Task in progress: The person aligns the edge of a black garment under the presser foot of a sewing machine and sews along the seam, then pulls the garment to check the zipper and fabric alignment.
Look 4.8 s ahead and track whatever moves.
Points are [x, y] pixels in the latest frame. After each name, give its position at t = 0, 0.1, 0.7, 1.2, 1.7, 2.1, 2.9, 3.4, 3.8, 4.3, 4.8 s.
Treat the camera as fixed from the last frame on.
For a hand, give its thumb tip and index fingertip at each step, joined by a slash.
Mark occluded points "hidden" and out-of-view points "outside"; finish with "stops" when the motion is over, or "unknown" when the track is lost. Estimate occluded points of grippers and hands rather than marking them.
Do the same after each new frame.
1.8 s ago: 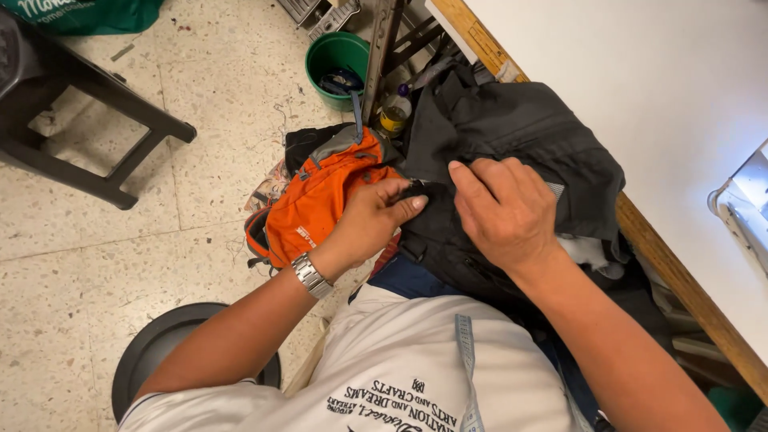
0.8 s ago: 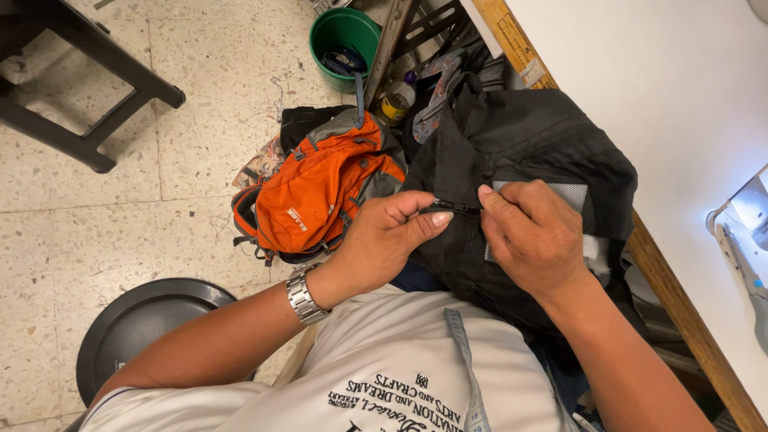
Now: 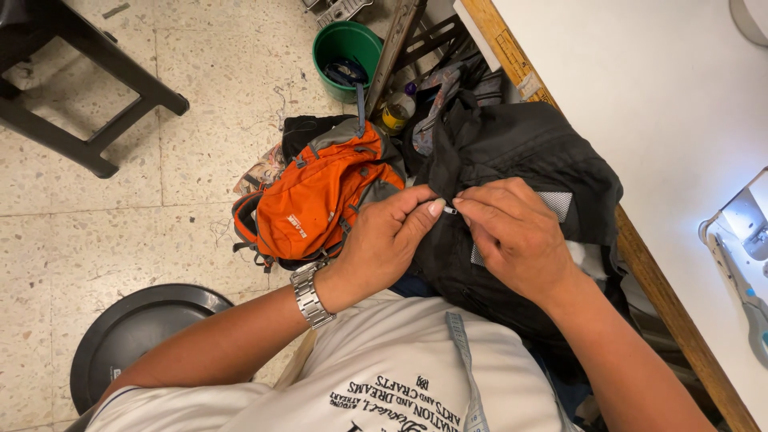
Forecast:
left hand: [430, 205]/[440, 199] [430, 203]/[440, 201] [432, 207]/[441, 212] [443, 218]/[455, 217] [440, 237]/[430, 213] [452, 249]/[447, 233] [455, 253]/[434, 208] [458, 254]/[441, 194] [457, 257]/[443, 198] [457, 258]/[445, 201] [465, 261]/[454, 190]
right hand: [466, 209]/[454, 207] [465, 210]/[453, 208] [456, 196]/[446, 193] [459, 208]/[445, 208] [466, 211]/[456, 210] [469, 223]/[460, 218] [474, 235]/[465, 228] [473, 236]/[466, 227] [473, 236]/[466, 224] [477, 237]/[464, 228] [472, 238]/[468, 233]

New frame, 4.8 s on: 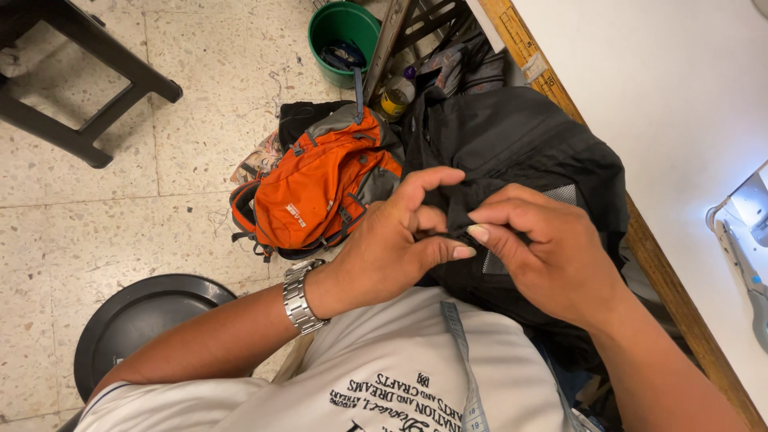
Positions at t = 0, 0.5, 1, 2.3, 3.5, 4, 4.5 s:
black jacket with reflective patches: [516, 190] [513, 190] [510, 192] [518, 198] [536, 215] [555, 223] [538, 217]
left hand: [467, 252]/[456, 178] [464, 246]/[464, 239] [467, 260]/[453, 260] [425, 224]/[435, 180] [452, 113]/[464, 108] [550, 152]/[548, 143] [447, 175]/[438, 166]
right hand: [475, 229]/[471, 224] [476, 230]/[473, 219] [487, 247]/[484, 218] [458, 217]/[462, 196] [496, 215]/[504, 201] [498, 215]/[506, 200] [487, 219]/[499, 203]

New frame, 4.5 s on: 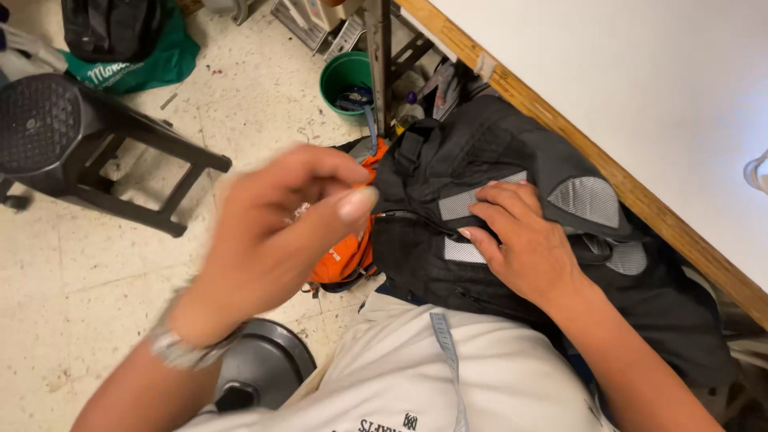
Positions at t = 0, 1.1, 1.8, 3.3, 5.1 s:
black jacket with reflective patches: [516, 216] [476, 202] [499, 204] [638, 317] [557, 268]
left hand: [373, 196]/[369, 189] [387, 218]/[397, 200] [398, 213]/[405, 211] [653, 267]/[648, 267] [519, 323]/[516, 321]
right hand: [464, 227]/[473, 209] [423, 214]/[418, 200] [444, 203]/[441, 194] [665, 353]/[680, 307] outside

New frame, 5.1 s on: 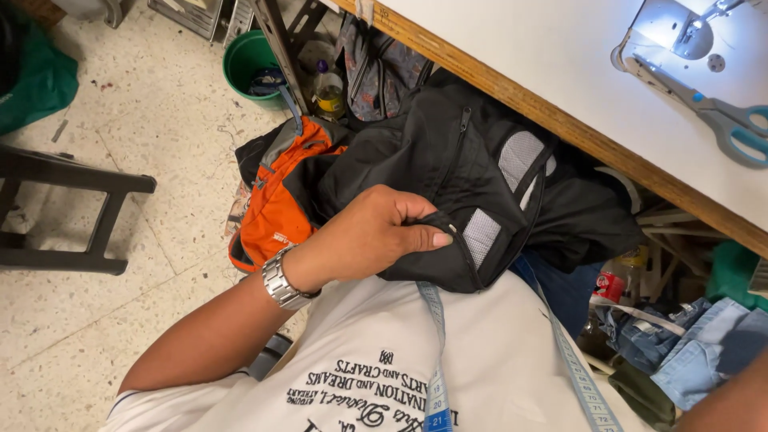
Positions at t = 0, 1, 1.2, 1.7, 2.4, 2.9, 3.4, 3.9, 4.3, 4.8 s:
black jacket with reflective patches: [462, 180] [457, 182] [458, 183] [460, 182] [463, 182] [472, 186] [469, 189] stops
thin metal blade tool: hidden [479, 250] [480, 251] [477, 260] [479, 277] [485, 294] [491, 274] [497, 296] [497, 307] [497, 315]
left hand: [441, 240]/[441, 240] [456, 247]/[434, 260] [456, 249]/[438, 262] [458, 258]/[435, 270] [459, 275]/[451, 272] [467, 300]/[470, 286] [464, 262]/[434, 281] [482, 294]/[474, 296] [490, 291]/[454, 303] [493, 287]/[447, 299]
right hand: [730, 202]/[744, 184] [495, 270]/[491, 244] [496, 273]/[493, 246] [491, 279]/[489, 254] [494, 298]/[486, 271] [504, 324]/[487, 292] [516, 289]/[496, 263] [519, 309]/[495, 281] [514, 323]/[500, 295] [510, 338]/[496, 308]

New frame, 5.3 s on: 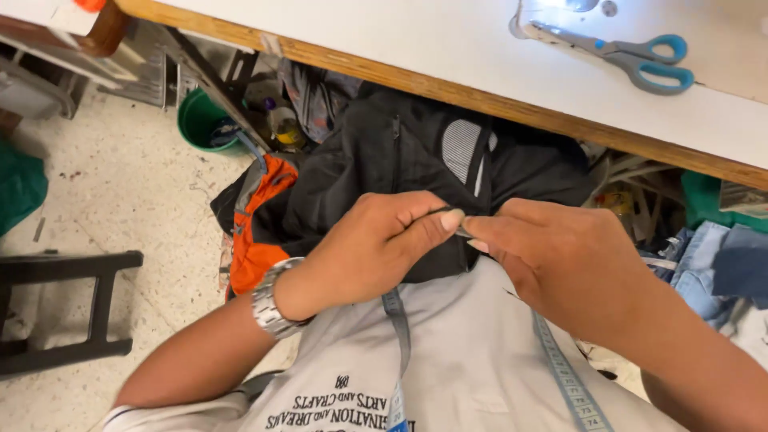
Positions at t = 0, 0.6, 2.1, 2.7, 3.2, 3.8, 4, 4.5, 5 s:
black jacket with reflective patches: [414, 174] [425, 167] [413, 207] [392, 181] [392, 184] [391, 180] [390, 183] [370, 193] [373, 180]
thin metal blade tool: [468, 233] [490, 230] [462, 219] [451, 225] [444, 229] [443, 228] [439, 225] [462, 191] [460, 196]
left hand: [457, 216]/[424, 247] [480, 208]/[454, 231] [415, 168]/[396, 192] [400, 221]/[394, 187] [419, 223]/[409, 237] [404, 208]/[382, 221] [389, 199]/[350, 216] [341, 179]/[336, 182] [399, 221]/[397, 207]
right hand: [504, 236]/[468, 229] [517, 243]/[501, 229] [492, 219]/[470, 214] [426, 223]/[442, 226] [461, 235]/[439, 224] [479, 238]/[446, 227] [479, 225]/[449, 226] [510, 216]/[461, 204] [416, 211]/[407, 186]

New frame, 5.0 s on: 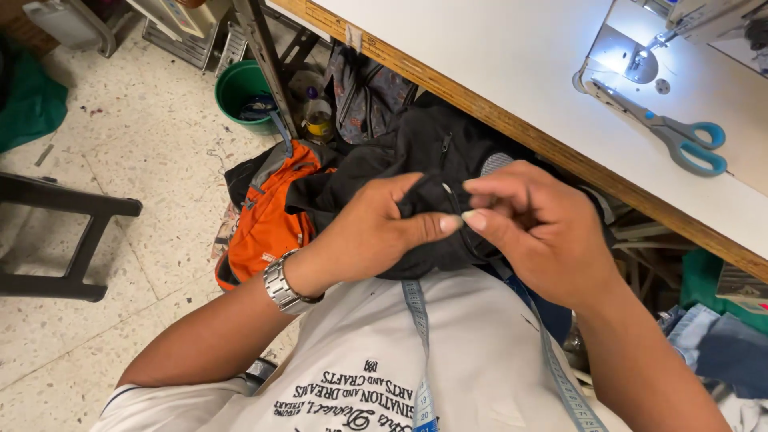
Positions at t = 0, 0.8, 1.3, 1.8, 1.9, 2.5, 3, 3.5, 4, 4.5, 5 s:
black jacket with reflective patches: [438, 180] [426, 179] [424, 179] [428, 183] [430, 182] [422, 179] [423, 179] [420, 178] [419, 179] stops
thin metal blade tool: [504, 217] [512, 223] [497, 242] [495, 245] [494, 246] [492, 251] [499, 241] [501, 250] [498, 248] stops
left hand: [455, 223]/[452, 211] [440, 233]/[429, 231] [442, 226]/[422, 241] [426, 247]/[425, 251] [424, 239]/[422, 246] [418, 241]/[419, 244] [424, 244]/[424, 248] [424, 240]/[423, 240] [427, 245]/[419, 251] [413, 247]/[419, 224] [414, 233]/[422, 229]
right hand: [473, 218]/[469, 193] [466, 215]/[463, 237] [467, 222]/[467, 226] [469, 234]/[464, 223] [468, 231]/[469, 209] [450, 225]/[459, 219] [446, 233]/[461, 221] [451, 229]/[464, 227] [451, 222]/[456, 229] [443, 229]/[451, 230] [442, 230]/[446, 228]

